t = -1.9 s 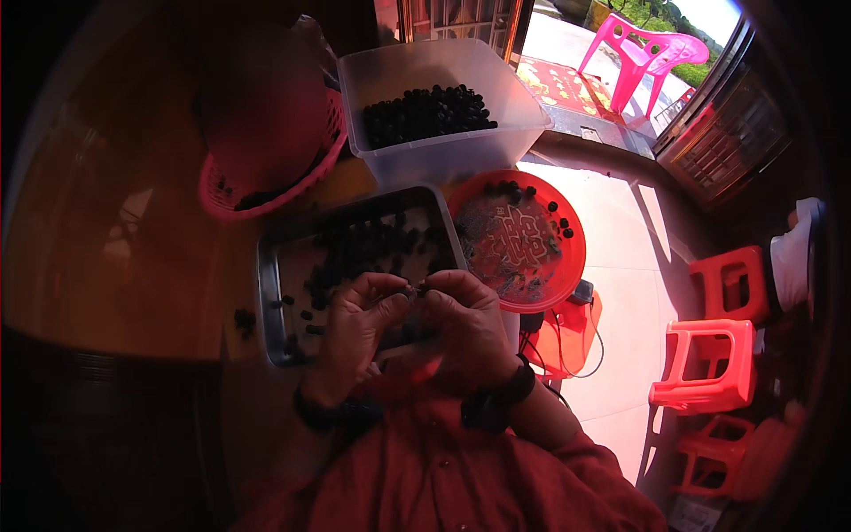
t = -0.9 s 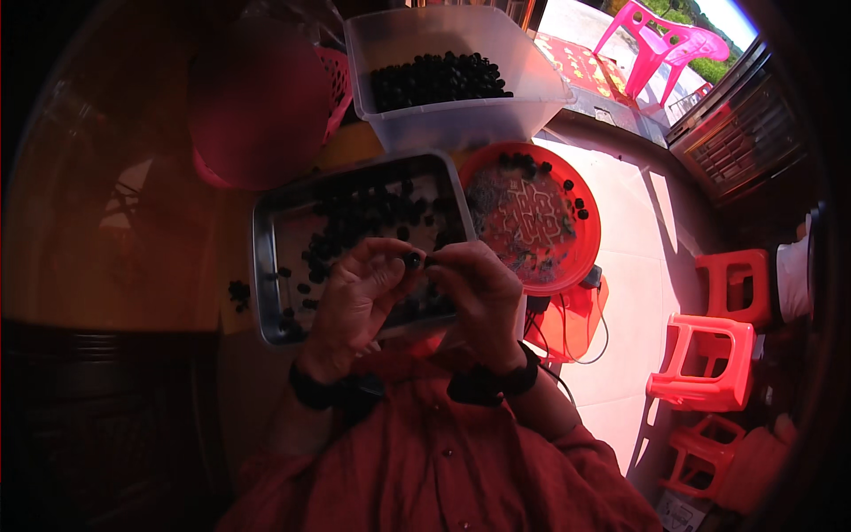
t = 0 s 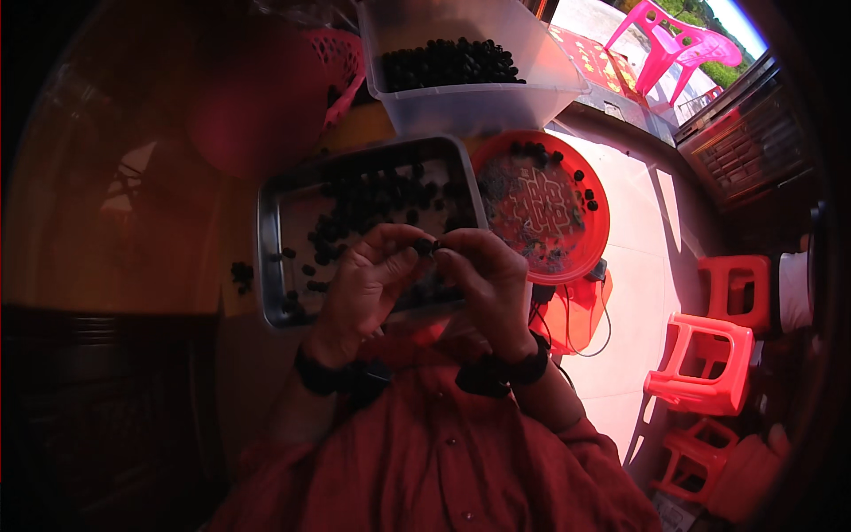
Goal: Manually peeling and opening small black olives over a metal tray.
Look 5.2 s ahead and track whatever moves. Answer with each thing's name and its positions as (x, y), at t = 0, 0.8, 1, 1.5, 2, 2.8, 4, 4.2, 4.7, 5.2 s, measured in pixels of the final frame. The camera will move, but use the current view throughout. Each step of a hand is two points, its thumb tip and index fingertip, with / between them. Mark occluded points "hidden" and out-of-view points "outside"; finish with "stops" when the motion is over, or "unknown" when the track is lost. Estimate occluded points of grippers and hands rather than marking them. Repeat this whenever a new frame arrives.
small black olive: (424, 247) (424, 253) (425, 255) (427, 258) (429, 261) (427, 262) (419, 260) (418, 258) (421, 265) (424, 263)
left hand: (413, 252)/(417, 233) (420, 260)/(417, 232) (421, 260)/(413, 227) (422, 264)/(416, 231) (423, 271)/(421, 242) (436, 279)/(428, 246) (407, 263)/(416, 240) (406, 263)/(417, 244) (414, 273)/(420, 250) (419, 269)/(415, 250)
right hand: (442, 258)/(443, 243) (440, 265)/(441, 256) (442, 261)/(442, 255) (442, 263)/(439, 256) (436, 270)/(441, 257) (435, 270)/(440, 257) (443, 271)/(446, 255) (441, 270)/(442, 253) (436, 272)/(436, 255) (437, 266)/(434, 259)

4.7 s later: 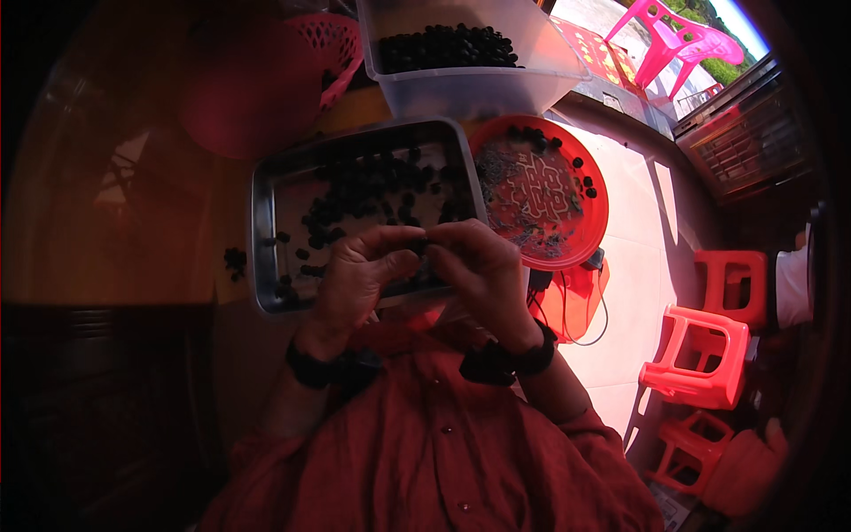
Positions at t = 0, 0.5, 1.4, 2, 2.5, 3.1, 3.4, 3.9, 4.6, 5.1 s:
left hand: (412, 256)/(419, 233) (417, 252)/(413, 233) (418, 253)/(416, 221) (429, 265)/(421, 227) (414, 215)/(415, 198) (364, 233)/(361, 221) (370, 243)/(362, 233) (369, 231)/(362, 233) (317, 240)/(326, 239) (298, 254)/(306, 258)
right hand: (435, 255)/(435, 237) (436, 249)/(433, 242) (437, 253)/(439, 242) (431, 259)/(436, 242) (438, 247)/(433, 230) (415, 260)/(412, 241) (406, 251)/(407, 242) (413, 244)/(408, 230) (391, 246)/(392, 239) (382, 247)/(380, 231)

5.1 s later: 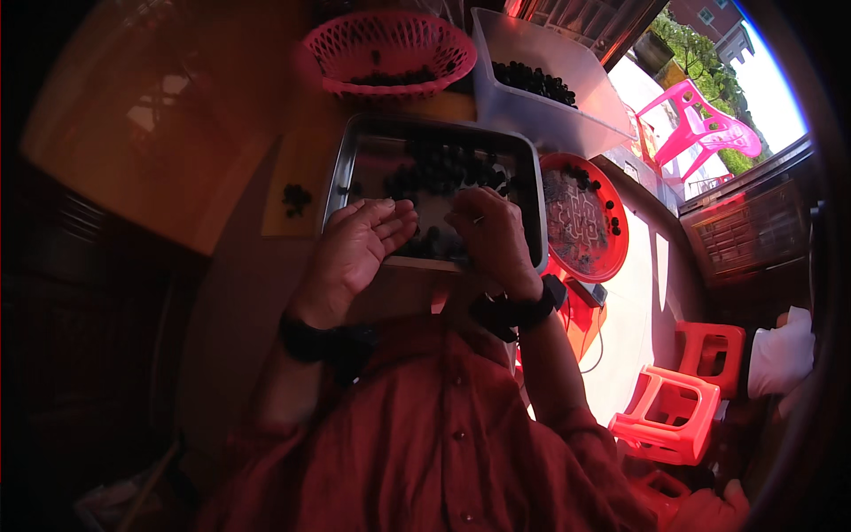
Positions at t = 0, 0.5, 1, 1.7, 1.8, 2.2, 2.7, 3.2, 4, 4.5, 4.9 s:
small black olive: hidden hidden (446, 244) (442, 231) (443, 234) (442, 238) (442, 233) (452, 236) (459, 219) (466, 219) (484, 201)
left hand: (384, 199)/(389, 206) (434, 206)/(449, 207) (453, 222)/(465, 224) (443, 239)/(448, 201) (444, 240)/(448, 201) (443, 243)/(447, 202) (441, 240)/(447, 199) (445, 243)/(455, 201) (456, 225)/(455, 182) (453, 226)/(454, 196) (478, 204)/(482, 188)
right hand: (458, 219)/(459, 206) (463, 227)/(461, 204) (478, 228)/(471, 221) (467, 234)/(467, 229) (466, 235)/(467, 229) (464, 238)/(464, 232) (460, 235)/(464, 229) (468, 237)/(472, 228) (474, 228)/(479, 218) (475, 228)/(483, 216) (494, 202)/(484, 200)

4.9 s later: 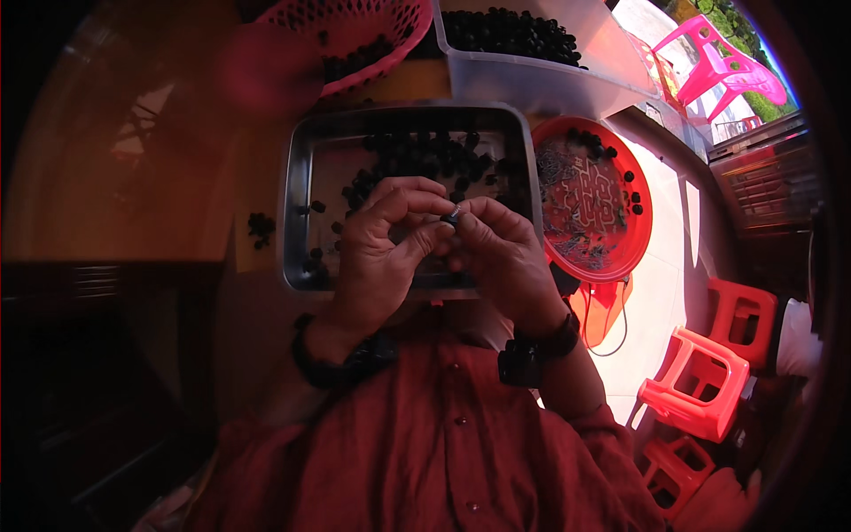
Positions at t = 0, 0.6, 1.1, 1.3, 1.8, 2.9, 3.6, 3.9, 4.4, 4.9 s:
small black olive: (451, 219) (480, 223) (464, 231) (456, 228) (427, 230) (446, 222) (451, 226) (453, 228) (452, 233) hidden
left hand: (443, 226)/(445, 205) (408, 255)/(409, 230) (433, 232)/(435, 212) (424, 232)/(429, 210) (413, 237)/(421, 217) (440, 232)/(444, 210) (449, 237)/(455, 220) (448, 237)/(454, 220) (447, 244)/(452, 227) (418, 228)/(413, 207)
right hand: (464, 219)/(453, 214) (493, 225)/(490, 216) (473, 239)/(469, 224) (463, 238)/(464, 224) (443, 246)/(445, 229) (469, 221)/(461, 220) (470, 222)/(465, 224) (471, 226)/(468, 225) (468, 231)/(468, 229) (586, 98)/(572, 86)

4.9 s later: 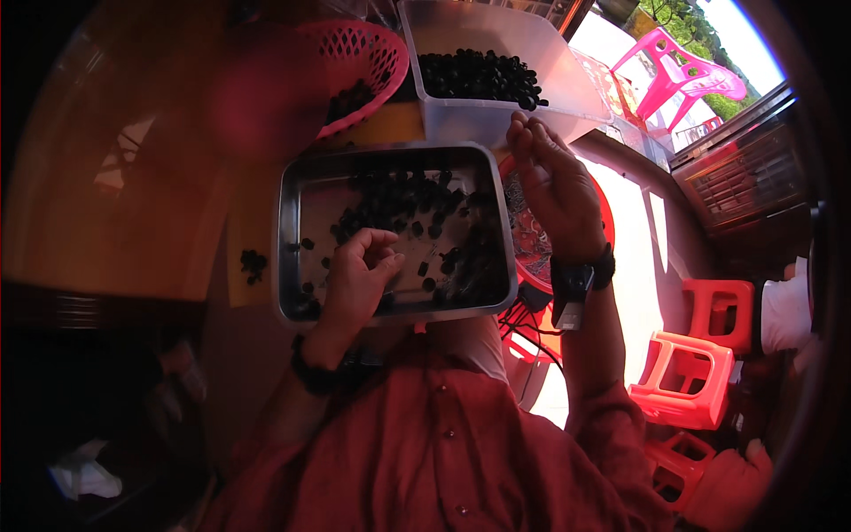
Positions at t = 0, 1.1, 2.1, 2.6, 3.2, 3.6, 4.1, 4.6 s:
small black olive: hidden hidden (442, 258) hidden hidden hidden (410, 251) (437, 257)
left hand: (401, 260)/(395, 241) (427, 268)/(424, 255) (434, 256)/(433, 250) (453, 275)/(438, 293) (425, 246)/(432, 250) (423, 254)/(423, 253) (412, 254)/(424, 235) (428, 256)/(433, 243)
right hand: (546, 132)/(533, 123) (539, 205)/(541, 193) (441, 280)/(446, 257) (443, 294)/(463, 287) (439, 277)/(458, 266) (440, 275)/(447, 252) (454, 266)/(454, 254) (457, 270)/(461, 259)

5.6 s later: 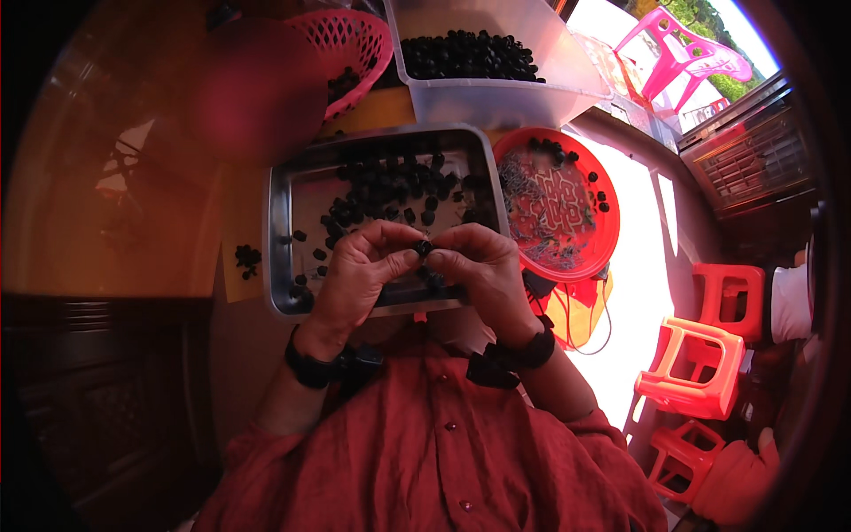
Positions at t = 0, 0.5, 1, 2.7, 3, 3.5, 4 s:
left hand: (415, 256)/(416, 237) (425, 249)/(412, 219) (430, 252)/(419, 220) (385, 270)/(380, 251) (386, 242)/(384, 233) (399, 264)/(400, 245) (405, 261)/(401, 240)
right hand: (437, 253)/(436, 244) (449, 236)/(443, 233) (453, 242)/(450, 243) (451, 261)/(446, 246) (453, 245)/(441, 223) (443, 250)/(440, 242) (444, 243)/(443, 233)

